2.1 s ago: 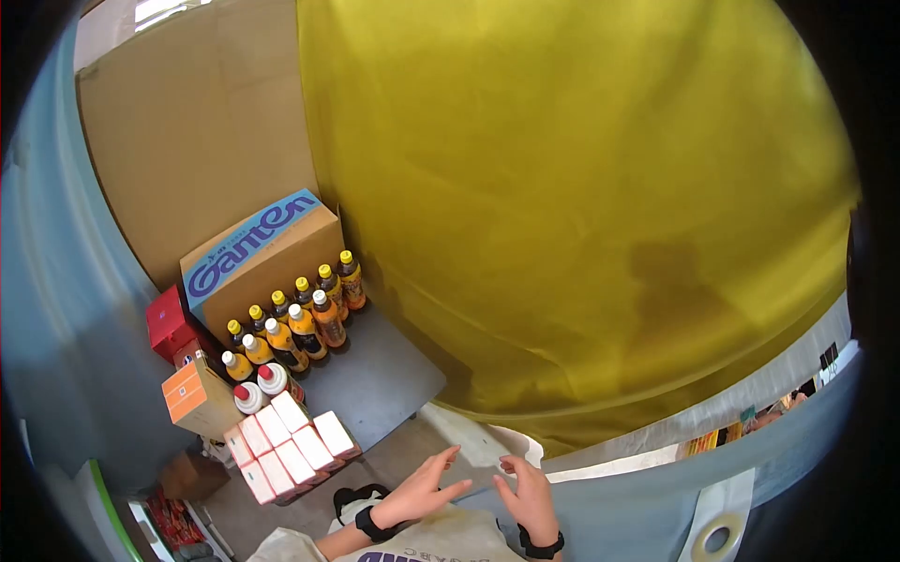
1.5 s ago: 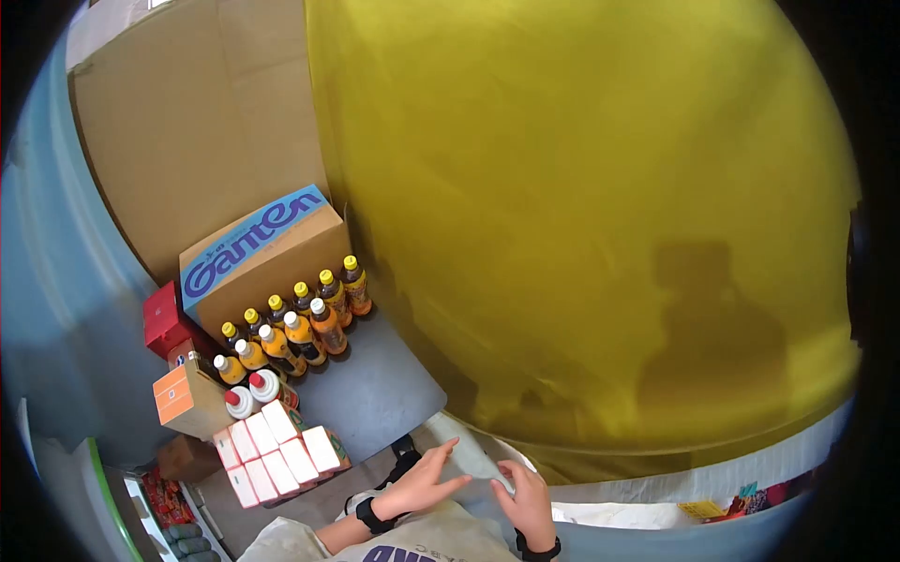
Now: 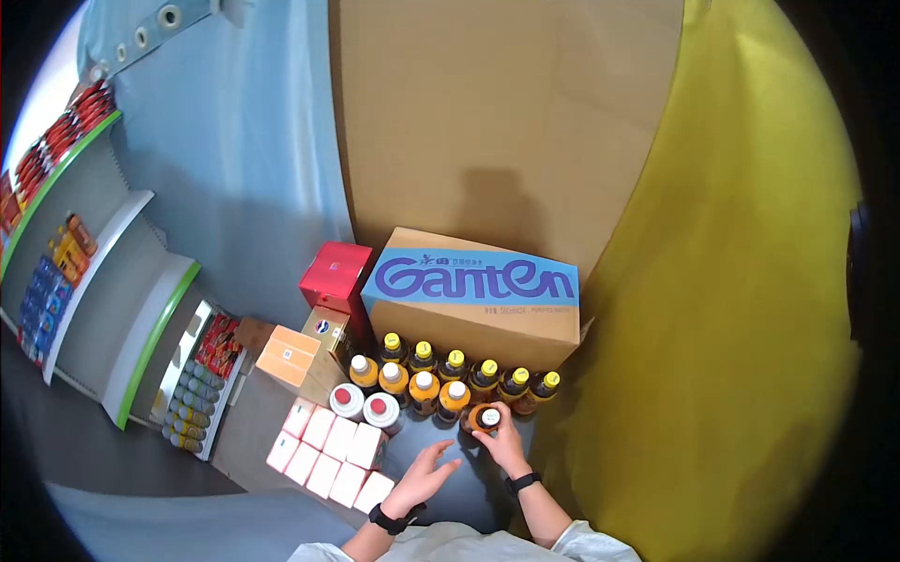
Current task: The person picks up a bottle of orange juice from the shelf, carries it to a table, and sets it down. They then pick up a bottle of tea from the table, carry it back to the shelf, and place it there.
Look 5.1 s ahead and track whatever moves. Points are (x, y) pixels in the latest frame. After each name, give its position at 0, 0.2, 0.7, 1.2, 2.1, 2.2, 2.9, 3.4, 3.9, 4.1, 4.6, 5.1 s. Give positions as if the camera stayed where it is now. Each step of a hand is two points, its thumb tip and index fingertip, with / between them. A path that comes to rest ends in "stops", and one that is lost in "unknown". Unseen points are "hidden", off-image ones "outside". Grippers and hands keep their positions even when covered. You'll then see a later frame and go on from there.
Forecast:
amber tea bottle with white cap: (481, 419) (483, 461) (488, 527) outside outside outside outside (175, 561) (141, 493) (146, 469) (142, 438) (122, 383)
left hand: (459, 457)/(450, 438) (479, 483)/(470, 457) (482, 548)/(465, 523) outside/(466, 555) outside outside outside outside/(170, 544) (147, 495)/(137, 477) (147, 472)/(138, 455) (147, 441)/(146, 426) (121, 387)/(122, 370)
right hand: (474, 429)/(495, 401) (474, 470)/(488, 438) (484, 538)/(493, 506) outside/(478, 553) outside outside outside outside/(178, 546) (151, 502)/(145, 480) (161, 473)/(149, 454) (150, 449)/(155, 432) (130, 397)/(141, 384)

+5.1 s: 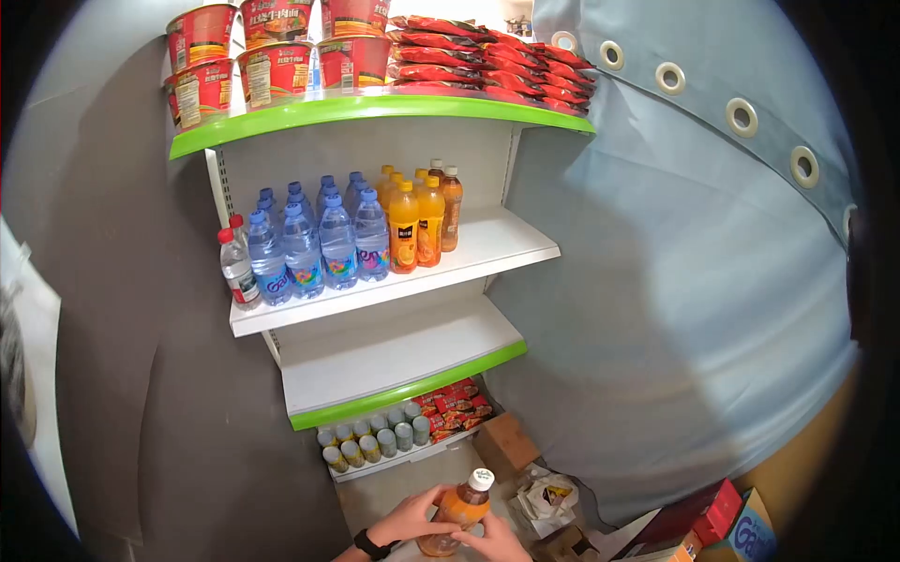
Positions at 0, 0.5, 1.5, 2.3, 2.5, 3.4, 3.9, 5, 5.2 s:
amber tea bottle with white cap: (458, 516) (429, 459) (444, 333) (465, 218) (461, 221) stops
left hand: (459, 524)/(454, 484) (419, 467)/(424, 441) (434, 357)/(427, 344) (467, 260)/(447, 240) (475, 271)/(451, 249) (449, 296)/(447, 273) (472, 358)/(486, 343) outside outside
right hand: (450, 530)/(463, 508) (421, 475)/(440, 459) (442, 354)/(450, 336) (467, 243)/(470, 226) (464, 255)/(470, 237) (460, 278)/(473, 258) (503, 379)/(514, 370) outside outside

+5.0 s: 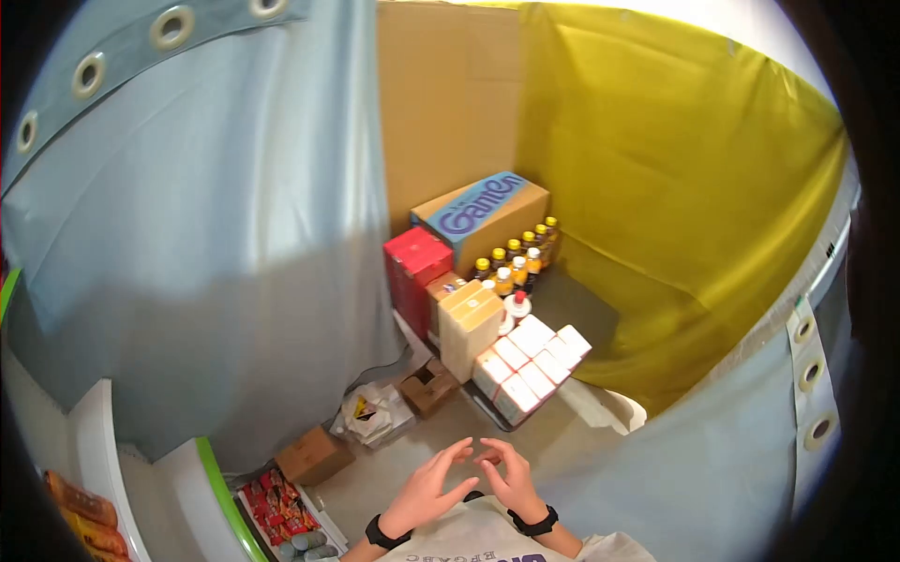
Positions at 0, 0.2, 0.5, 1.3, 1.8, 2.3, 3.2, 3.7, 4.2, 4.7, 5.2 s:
orange juice bottle with dark label and white cap: (532, 266) (532, 266) (532, 266) (532, 266) (532, 266) (532, 266) (532, 266) (538, 269) (588, 289) (608, 292) (605, 323)
left hand: (476, 477)/(465, 436) (530, 462)/(525, 421) (571, 453)/(570, 415) (623, 378)/(620, 354) (618, 342)/(613, 322) (582, 334)/(567, 321) (598, 311)/(581, 316) (596, 323)/(576, 324) (599, 296)/(572, 290) (626, 288)/(595, 284) (625, 327)/(591, 324)
right hand: (482, 458)/(483, 436) (539, 446)/(544, 426) (597, 443)/(603, 425) (642, 395)/(648, 382) (634, 354)/(637, 342) (595, 334)/(594, 319) (570, 273)/(562, 259) (536, 267)/(530, 254) (585, 288)/(575, 279) (617, 296)/(588, 287) (628, 341)/(601, 339)

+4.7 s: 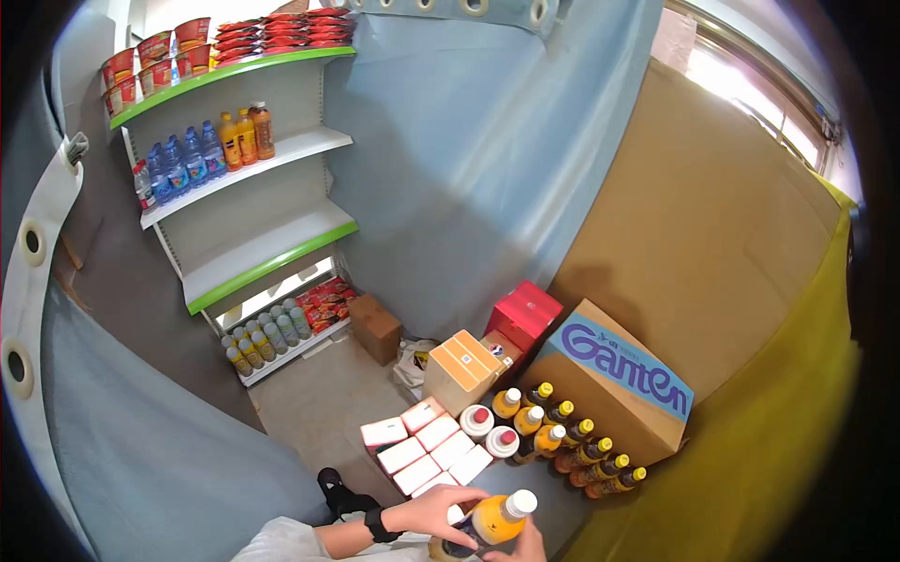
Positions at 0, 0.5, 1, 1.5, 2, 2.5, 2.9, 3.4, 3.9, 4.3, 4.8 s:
orange juice bottle with dark label and white cap: (485, 525) (427, 501) (287, 432) (221, 412) (209, 374) (250, 304) (285, 282) (304, 267) (302, 206) (295, 143) (292, 129)
left hand: (475, 541)/(492, 497) (399, 515)/(417, 471) (254, 435)/(271, 399) (195, 405)/(200, 374) (194, 368)/(193, 359) (236, 295)/(236, 289) (273, 268)/(271, 266) (290, 248)/(292, 248) (284, 204)/(285, 198) (286, 153)/(275, 135) unknown
right hand: (484, 544)/(506, 506) (396, 534)/(411, 503) (262, 461)/(283, 437) (223, 427)/(225, 408) (202, 381)/(215, 372) (241, 312)/(249, 303) (280, 295)/(291, 286) (297, 281)/(310, 270) (289, 211)/(301, 204) (285, 141)/(289, 130) (284, 132)/(290, 125)

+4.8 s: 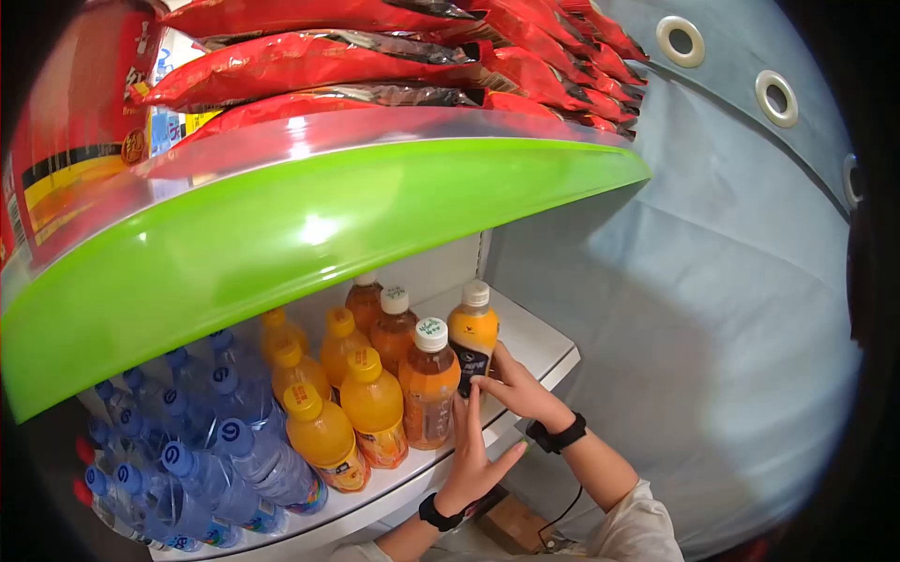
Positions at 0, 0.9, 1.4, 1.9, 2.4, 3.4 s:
orange juice bottle with dark label and white cap: (471, 341) (427, 338) (427, 338) hidden hidden hidden
right hand: (472, 376)/(474, 339) (601, 554)/(608, 542) outside unknown

